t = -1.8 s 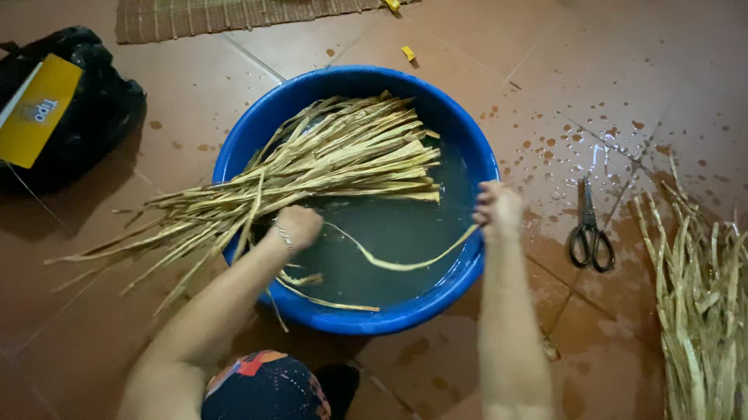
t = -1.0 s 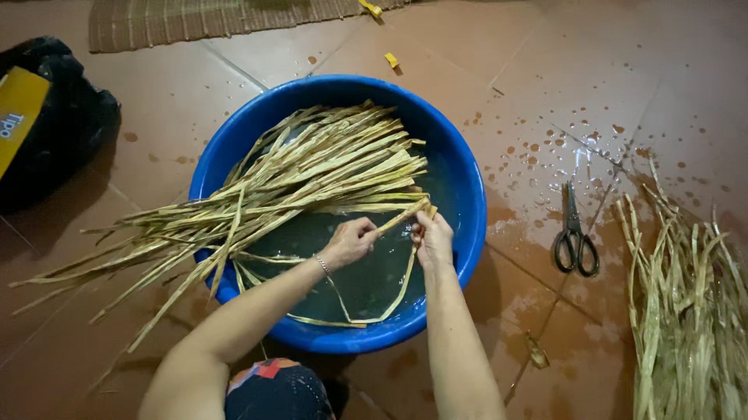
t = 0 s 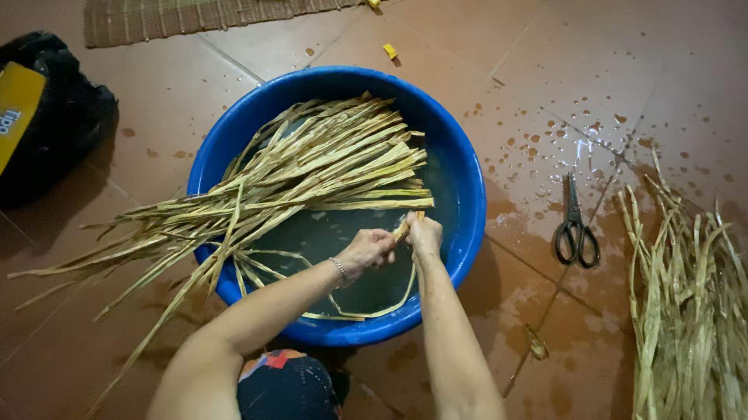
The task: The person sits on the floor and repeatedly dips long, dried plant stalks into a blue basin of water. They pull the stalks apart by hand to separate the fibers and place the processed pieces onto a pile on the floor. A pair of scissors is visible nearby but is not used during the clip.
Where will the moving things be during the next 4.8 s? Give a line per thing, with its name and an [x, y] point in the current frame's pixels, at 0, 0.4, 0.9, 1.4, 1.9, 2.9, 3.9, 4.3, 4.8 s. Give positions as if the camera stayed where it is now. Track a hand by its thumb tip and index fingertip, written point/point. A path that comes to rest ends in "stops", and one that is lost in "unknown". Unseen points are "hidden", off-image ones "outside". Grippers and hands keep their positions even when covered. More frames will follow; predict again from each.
bunch of long dried plant stalks: [401, 299] [397, 301] [396, 301] [410, 237] [408, 256] [383, 283] [387, 276] [392, 286] [385, 282]
left hand: [394, 242]/[395, 249] [383, 226]/[380, 236] [400, 228]/[393, 247] [410, 236]/[409, 246] [377, 263]/[366, 264] [340, 287]/[337, 281] [358, 248]/[369, 248] [392, 225]/[391, 235] [403, 221]/[400, 235]
right hand: [410, 214]/[406, 222] [387, 222]/[389, 226] [407, 214]/[399, 217] [453, 186]/[444, 192] [539, 187]/[528, 192] [415, 220]/[409, 226] [424, 206]/[425, 205] [391, 219]/[395, 221] [404, 210]/[406, 214]

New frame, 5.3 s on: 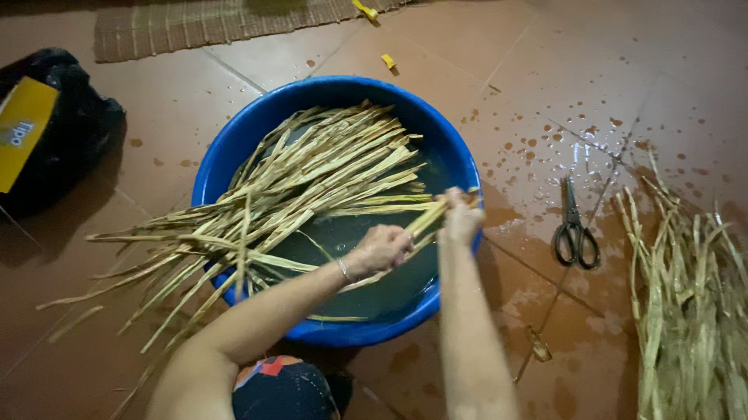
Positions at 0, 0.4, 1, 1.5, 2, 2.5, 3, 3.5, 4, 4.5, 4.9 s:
bunch of long dried plant stalks: [397, 250] [423, 240] [437, 228] [425, 242] [405, 270] [409, 250] [407, 245] [409, 248] [374, 292] [394, 297] [383, 292]
left hand: [409, 235]/[410, 252] [399, 250]/[395, 264] [350, 249]/[348, 250] [350, 248]/[349, 248] [385, 215]/[396, 215] [364, 243]/[363, 254] [289, 238]/[292, 229] [295, 253]/[293, 254] [395, 234]/[405, 214] [359, 288]/[337, 283] [362, 239]/[365, 234]
right hand: [451, 189]/[456, 191] [514, 181]/[520, 185] [574, 176]/[579, 179] [487, 163]/[491, 159] [387, 211]/[387, 221] [415, 209]/[425, 208] [429, 204]/[438, 208] [424, 211]/[432, 210] [392, 259]/[382, 254] [446, 194]/[432, 203] [430, 209]/[423, 215]

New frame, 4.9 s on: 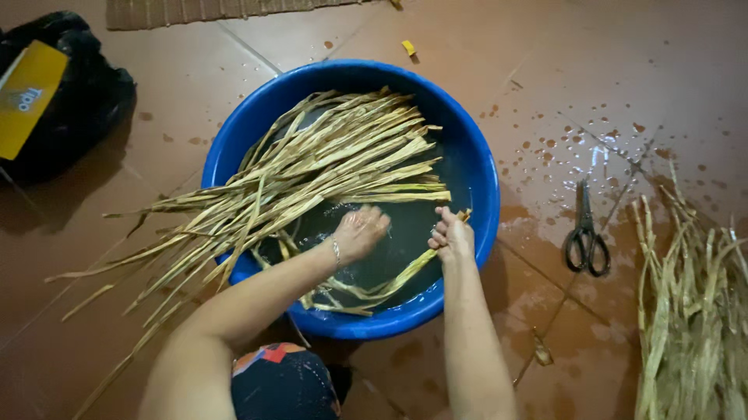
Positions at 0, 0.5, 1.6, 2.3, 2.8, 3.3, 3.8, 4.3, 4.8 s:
bunch of long dried plant stalks: [392, 286] [397, 274] [391, 271] [439, 234] [427, 235] [399, 278] [395, 281] [397, 279] [398, 276]
left hand: [375, 231]/[378, 227] [405, 233]/[399, 238] [430, 221]/[424, 233] [378, 246]/[370, 252] [326, 232]/[324, 237] [349, 239]/[342, 236] [400, 208]/[398, 204] [415, 212]/[411, 215] [426, 206]/[420, 217]
right hand: [446, 207]/[438, 212] [444, 205]/[440, 203] [446, 201]/[437, 202] [581, 185]/[572, 185] [574, 182]/[562, 186] [446, 199]/[448, 206] [432, 206]/[433, 212] [421, 204]/[426, 206] [431, 199]/[422, 199]

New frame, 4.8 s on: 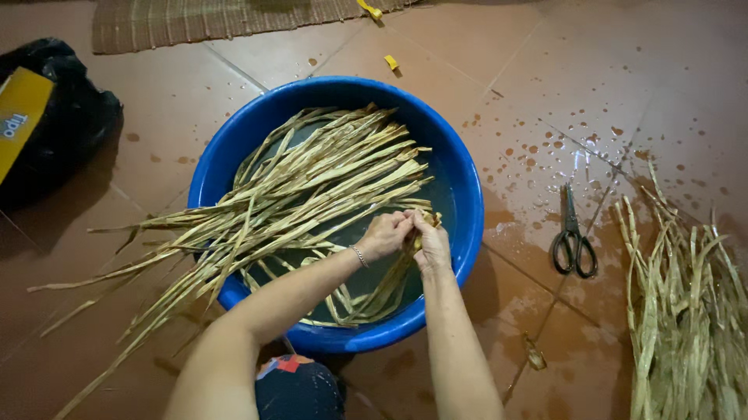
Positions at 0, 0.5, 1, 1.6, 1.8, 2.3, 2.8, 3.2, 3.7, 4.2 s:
bunch of long dried plant stalks: [388, 289] [406, 252] [435, 235] [437, 232] [412, 238] [433, 241] [468, 227] [406, 281] [378, 293] [377, 297]
left hand: [413, 218]/[407, 230] [394, 252]/[386, 251] [358, 237]/[354, 237] [324, 261]/[322, 257] [350, 250]/[343, 248] [394, 262]/[401, 254] [337, 258]/[337, 253] [329, 259]/[326, 250] [375, 227]/[377, 232] [380, 251]/[381, 255]
right hand: [418, 211]/[409, 212] [485, 194]/[476, 195] [567, 188]/[565, 193] [577, 177]/[567, 181] [532, 182]/[519, 188] [589, 192]/[578, 194] [700, 198]/[676, 204] [484, 188]/[480, 194] [435, 221]/[435, 226] [413, 216]/[416, 220]

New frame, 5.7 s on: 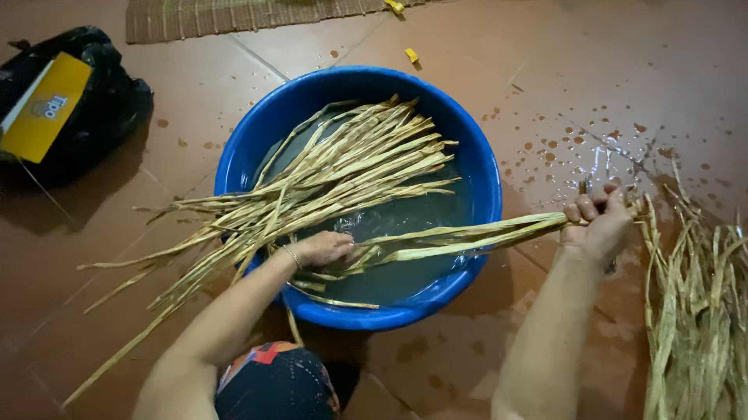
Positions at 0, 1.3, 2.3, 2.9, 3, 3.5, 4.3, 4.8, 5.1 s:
bunch of long dried plant stalks: [450, 239] [392, 299] [388, 292] [441, 239] [453, 236] [420, 250] [386, 285] [389, 289] [405, 261]
left hand: [349, 248]/[349, 249] [406, 224]/[404, 228] [418, 221]/[415, 231] [385, 243]/[377, 245] [371, 243]/[365, 245] [327, 250]/[321, 249] [383, 251]/[382, 254] [419, 211]/[414, 211] [405, 231]/[396, 240]
right hand: [625, 192]/[613, 189] [417, 210]/[421, 211] [435, 200]/[428, 201] [570, 193]/[571, 198] [598, 193]/[595, 198] [534, 177]/[534, 185] [437, 201]/[438, 210] [433, 201]/[429, 201] [490, 187]/[489, 193]

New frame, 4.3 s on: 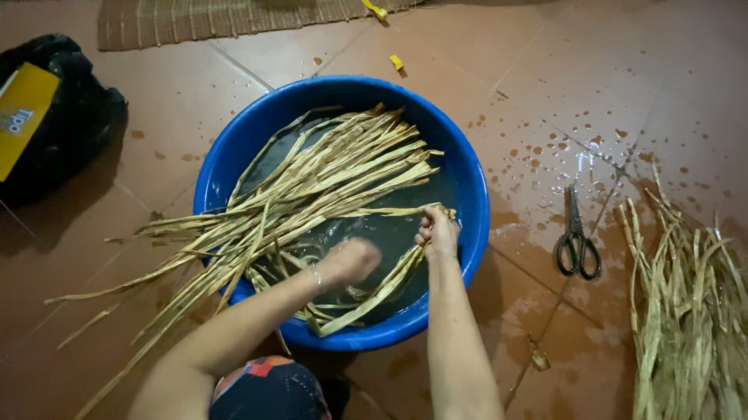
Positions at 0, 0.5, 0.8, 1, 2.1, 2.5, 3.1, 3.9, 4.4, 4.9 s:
bunch of long dried plant stalks: [380, 294] [382, 299] [397, 270] [410, 263] [386, 306] [386, 302] [376, 297] [444, 239] [414, 275] [374, 308]
left hand: [375, 260]/[374, 263] [409, 219]/[404, 219] [396, 239]/[387, 249] [388, 248]/[383, 251] [382, 225]/[386, 230] [395, 231]/[398, 239] [401, 241]/[399, 246] [333, 259]/[331, 256] [307, 265]/[302, 264] [360, 217]/[364, 208]
right hand: [427, 207]/[429, 216] [423, 208]/[419, 209] [480, 192]/[479, 199] [520, 195]/[516, 198] [437, 206]/[441, 218] [415, 215]/[414, 215] [425, 210]/[418, 215] [604, 196]/[591, 197] [528, 176]/[516, 188] [397, 238]/[401, 234]

